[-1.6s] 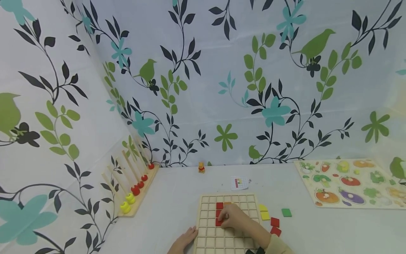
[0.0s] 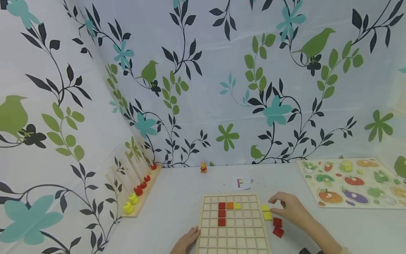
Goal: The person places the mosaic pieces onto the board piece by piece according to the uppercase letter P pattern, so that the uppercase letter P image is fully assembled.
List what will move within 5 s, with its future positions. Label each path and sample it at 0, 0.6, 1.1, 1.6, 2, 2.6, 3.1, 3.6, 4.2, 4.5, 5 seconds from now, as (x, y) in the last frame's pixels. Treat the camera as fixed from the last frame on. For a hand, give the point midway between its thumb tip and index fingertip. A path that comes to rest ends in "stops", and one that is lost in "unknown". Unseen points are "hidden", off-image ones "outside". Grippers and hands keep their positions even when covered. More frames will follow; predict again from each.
red square tile: (277, 222) (277, 222) (277, 222) (277, 221) (271, 216) (246, 212) (226, 222) (222, 229) stops
right hand: (265, 206) (271, 219) (272, 221) (272, 222) (265, 217) (241, 213) (222, 223) (219, 229) (218, 231) (218, 231) (247, 214)

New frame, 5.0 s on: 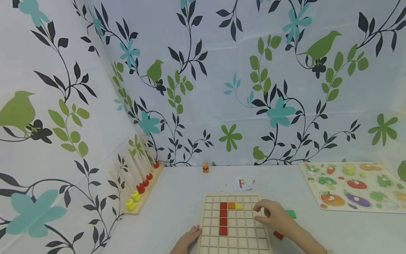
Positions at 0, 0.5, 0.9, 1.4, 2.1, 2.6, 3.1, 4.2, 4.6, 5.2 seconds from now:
red square tile: (278, 235) (279, 233) (278, 233) (272, 229) (229, 233) (224, 241) stops
right hand: (249, 214) (272, 230) (277, 234) (266, 230) (226, 234) (219, 242) (218, 244) (219, 242) (241, 216) (275, 202)

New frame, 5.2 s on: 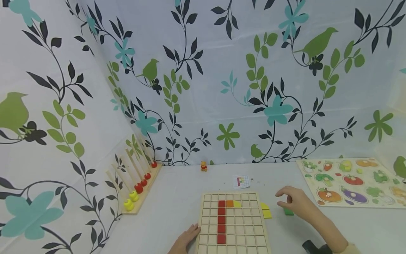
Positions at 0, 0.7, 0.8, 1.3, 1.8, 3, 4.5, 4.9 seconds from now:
green square tile: (288, 212) (288, 211) (288, 211) (288, 213) (268, 206) (232, 218) stops
right hand: (272, 200) (283, 212) (284, 213) (282, 213) (263, 208) (227, 218) (244, 200) (260, 200)

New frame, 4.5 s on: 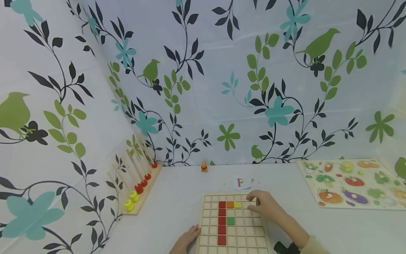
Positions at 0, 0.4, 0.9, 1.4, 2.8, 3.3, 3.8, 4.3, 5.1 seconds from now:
yellow quarter-circle tile: (264, 209) (264, 209) (265, 208) (264, 207) (267, 211) (267, 211) (252, 211) (239, 219) (238, 221)
right hand: (243, 203) (260, 203) (260, 205) (258, 205) (262, 206) (265, 208) (249, 207) (237, 214) (236, 218)

